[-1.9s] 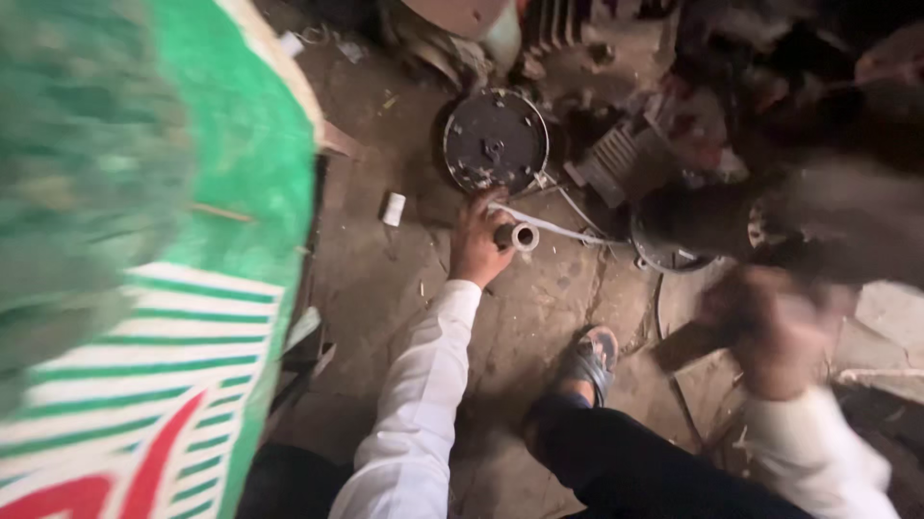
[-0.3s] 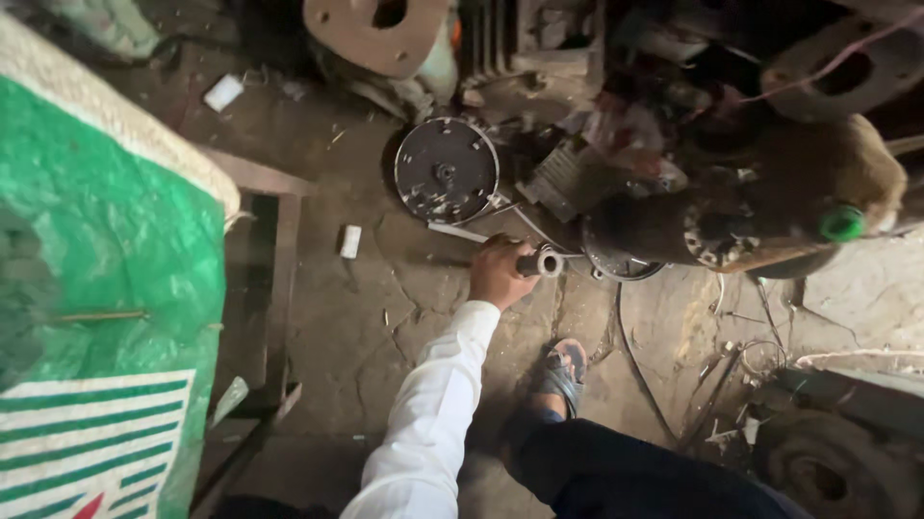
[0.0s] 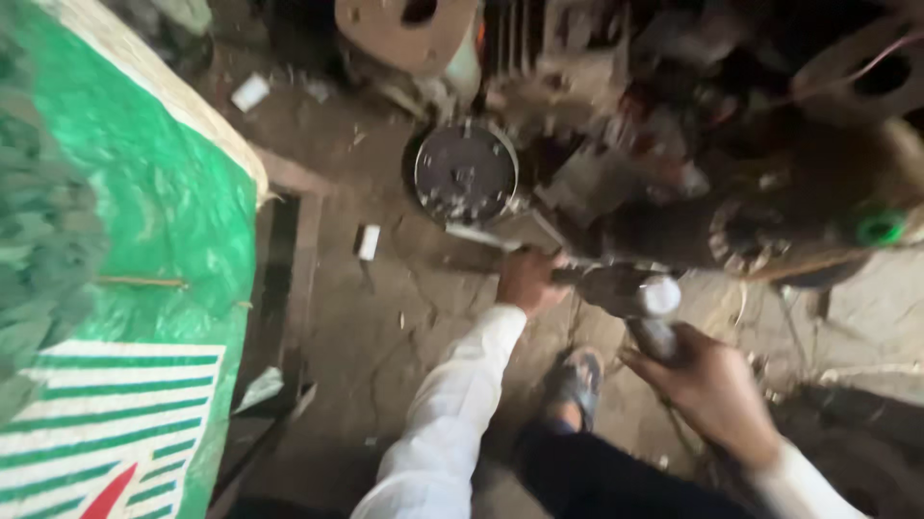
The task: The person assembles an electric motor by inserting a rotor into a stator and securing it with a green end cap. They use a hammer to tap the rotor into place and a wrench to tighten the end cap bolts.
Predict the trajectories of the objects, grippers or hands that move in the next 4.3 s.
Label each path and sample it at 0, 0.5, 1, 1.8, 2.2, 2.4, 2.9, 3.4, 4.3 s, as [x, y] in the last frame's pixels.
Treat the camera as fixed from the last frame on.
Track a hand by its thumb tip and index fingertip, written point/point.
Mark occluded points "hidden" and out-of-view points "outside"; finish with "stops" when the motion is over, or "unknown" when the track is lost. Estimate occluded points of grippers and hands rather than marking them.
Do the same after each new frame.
hammer: [642, 310] hidden hidden [600, 347] [538, 349] stops
short metal pipe: [566, 275] [579, 260] [584, 257] [476, 245] [482, 244] [494, 250] [424, 258] [451, 284] [506, 222]
silver rotor with shaft: hidden hidden hidden [516, 278] [548, 300] [566, 307] [574, 318] [589, 308] [632, 333]
left hand: [570, 272]/[565, 255] [578, 265]/[569, 257] [576, 269]/[567, 257] [516, 249]/[507, 256] [526, 258]/[519, 254] [538, 262]/[535, 255] [455, 257]/[423, 257] [460, 301]/[438, 288] [535, 367]/[506, 334]
right hand: [668, 344]/[674, 337] [662, 354]/[672, 351] [668, 348]/[678, 351] [604, 388]/[621, 365] [564, 351]/[572, 318] [575, 334]/[571, 315] [598, 340]/[586, 345] [616, 331]/[581, 346] [634, 330]/[620, 344]

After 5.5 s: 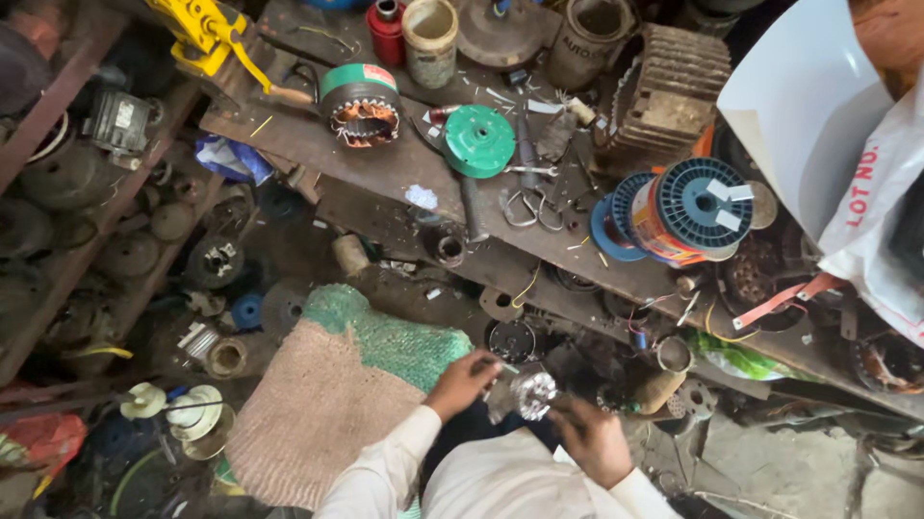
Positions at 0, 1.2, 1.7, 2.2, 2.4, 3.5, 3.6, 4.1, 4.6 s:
silver rotor with shaft: [533, 394] [536, 348] [503, 313] [507, 260] [490, 267] [443, 248] [444, 238] [427, 276] [439, 152]
copper-wound stator in green housing: [360, 104] [360, 104] [360, 104] [360, 104] [360, 104] [447, 99] [439, 99] [423, 138] [424, 183]
left hand: [497, 369]/[497, 366] [338, 330]/[320, 298] [360, 318]/[339, 303] [347, 324]/[326, 306] [324, 321]/[322, 310] [434, 121]/[451, 35] [437, 117]/[446, 39] [420, 115]/[409, 63] [407, 133]/[407, 128]
right hand: [557, 416]/[555, 404] [549, 364]/[556, 361] [519, 336]/[530, 331] [524, 271]/[533, 271] [504, 267]/[513, 268] [439, 268]/[444, 262] [446, 260]/[454, 253] [448, 285]/[455, 278] [483, 136]/[490, 145]

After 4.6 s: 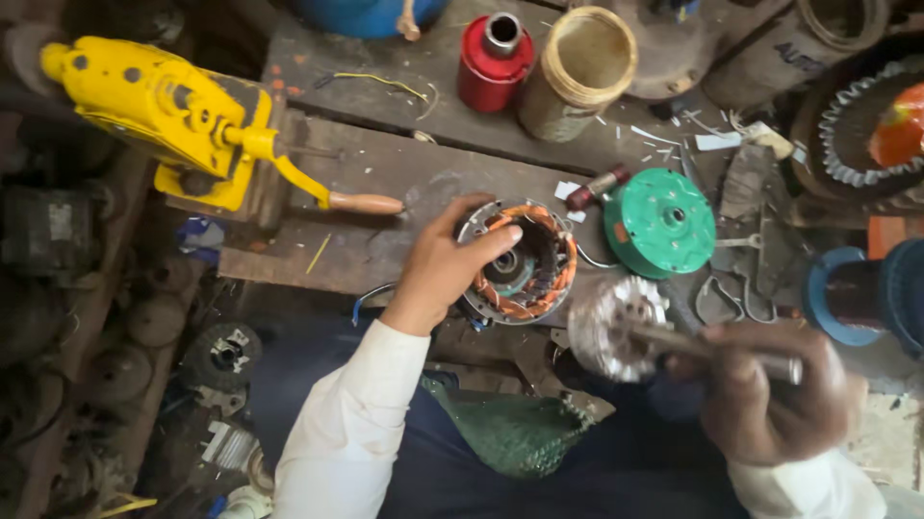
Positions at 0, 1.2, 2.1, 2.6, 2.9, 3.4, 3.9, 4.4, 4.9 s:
silver rotor with shaft: [618, 329] [526, 266] stops
left hand: [513, 234]/[496, 202] [481, 214]/[487, 210] [482, 217]/[491, 215] [477, 218]/[490, 220] stops
right hand: [738, 342]/[728, 331] [548, 268]/[579, 250] [565, 271]/[560, 225] [537, 285]/[626, 193] [548, 285]/[574, 206] [571, 269]/[576, 209] [534, 299]/[573, 215] [541, 277]/[562, 251] [552, 269]/[559, 250]

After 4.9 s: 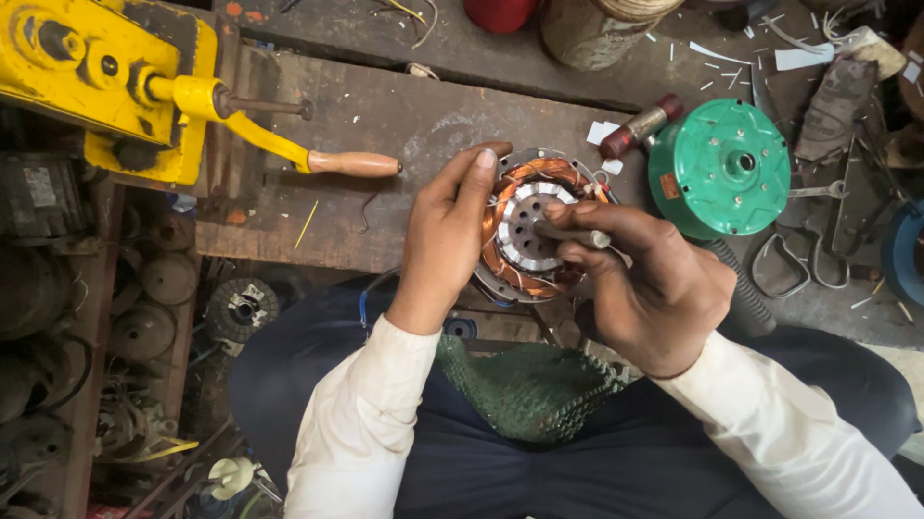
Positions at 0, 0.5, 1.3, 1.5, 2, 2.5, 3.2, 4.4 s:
silver rotor with shaft: [537, 226] [538, 228] [538, 228] [538, 229] [534, 230] [535, 236] [530, 233] [461, 173]
copper-wound stator in green housing: [539, 226] [541, 229] [543, 226] [541, 226] [535, 223] [535, 224] [532, 222] [533, 280]
left hand: [488, 158]/[507, 153] [489, 160]/[507, 154] [490, 157]/[508, 151] [489, 158]/[508, 153] [488, 155]/[509, 152] [489, 155]/[508, 151] [482, 154]/[505, 148] [419, 180]/[463, 106]
right hand: [581, 234]/[595, 212] [565, 246]/[612, 215] [579, 247]/[605, 221] [542, 263]/[634, 200] [582, 241]/[619, 188] [591, 239]/[593, 182] [561, 237]/[567, 216] [570, 245]/[582, 218]

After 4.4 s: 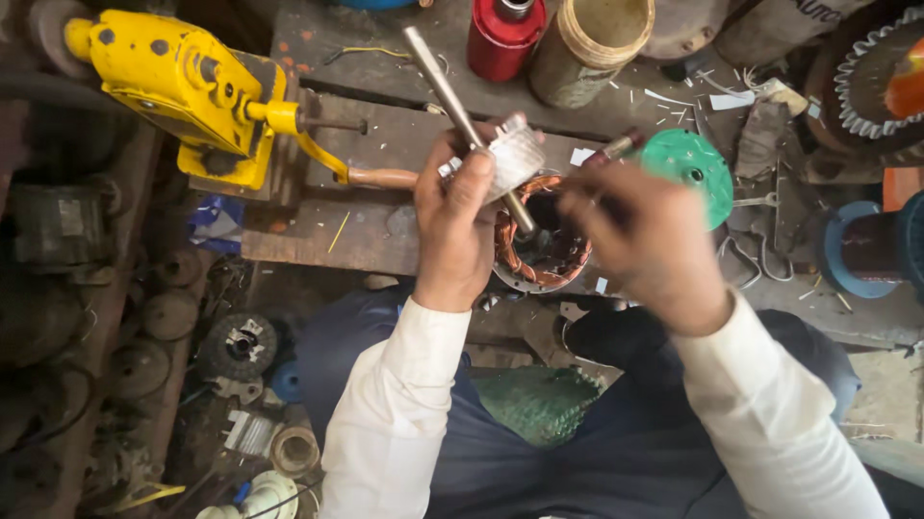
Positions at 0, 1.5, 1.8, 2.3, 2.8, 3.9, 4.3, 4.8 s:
silver rotor with shaft: [500, 161] [459, 174] [491, 186] [491, 202] [481, 197] [514, 205] [551, 213] [567, 205]
left hand: [481, 161]/[494, 131] [421, 169]/[449, 133] [461, 194]/[470, 151] [455, 221]/[473, 175] [420, 236]/[468, 164] [470, 248]/[501, 159] [508, 249]/[536, 174] [526, 238]/[550, 165]
right hand: [565, 196]/[569, 181] [773, 288]/[795, 280] [758, 298]/[781, 288] [763, 293]/[796, 264] [791, 265]/[804, 255] [546, 269]/[586, 252] [533, 282]/[599, 232] [558, 252]/[591, 223]

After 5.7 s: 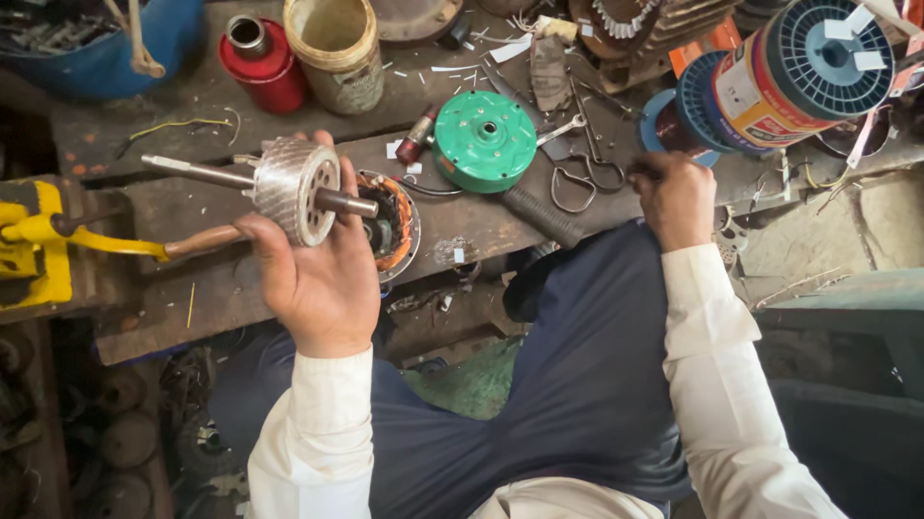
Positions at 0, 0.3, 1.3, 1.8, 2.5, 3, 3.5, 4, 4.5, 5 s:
silver rotor with shaft: [297, 190] [299, 193] [293, 207] [312, 210] [350, 205] [367, 204] [378, 206] [365, 204] [374, 211] [359, 206]
left hand: [240, 230]/[270, 147] [243, 235]/[273, 150] [245, 252]/[269, 177] [285, 269]/[287, 184] [323, 262]/[328, 175] [343, 255]/[341, 179] [364, 264]/[349, 181] [338, 260]/[343, 179] [360, 263]/[353, 188] [323, 258]/[323, 183]
right hand: [633, 174]/[637, 158] [639, 171]/[645, 155] [656, 148]/[664, 134] [428, 218]/[438, 206] [427, 237]/[443, 206] [436, 240]/[447, 207] [442, 241]/[450, 208] [433, 251]/[443, 198] [429, 240]/[437, 204] [484, 195]/[490, 124]

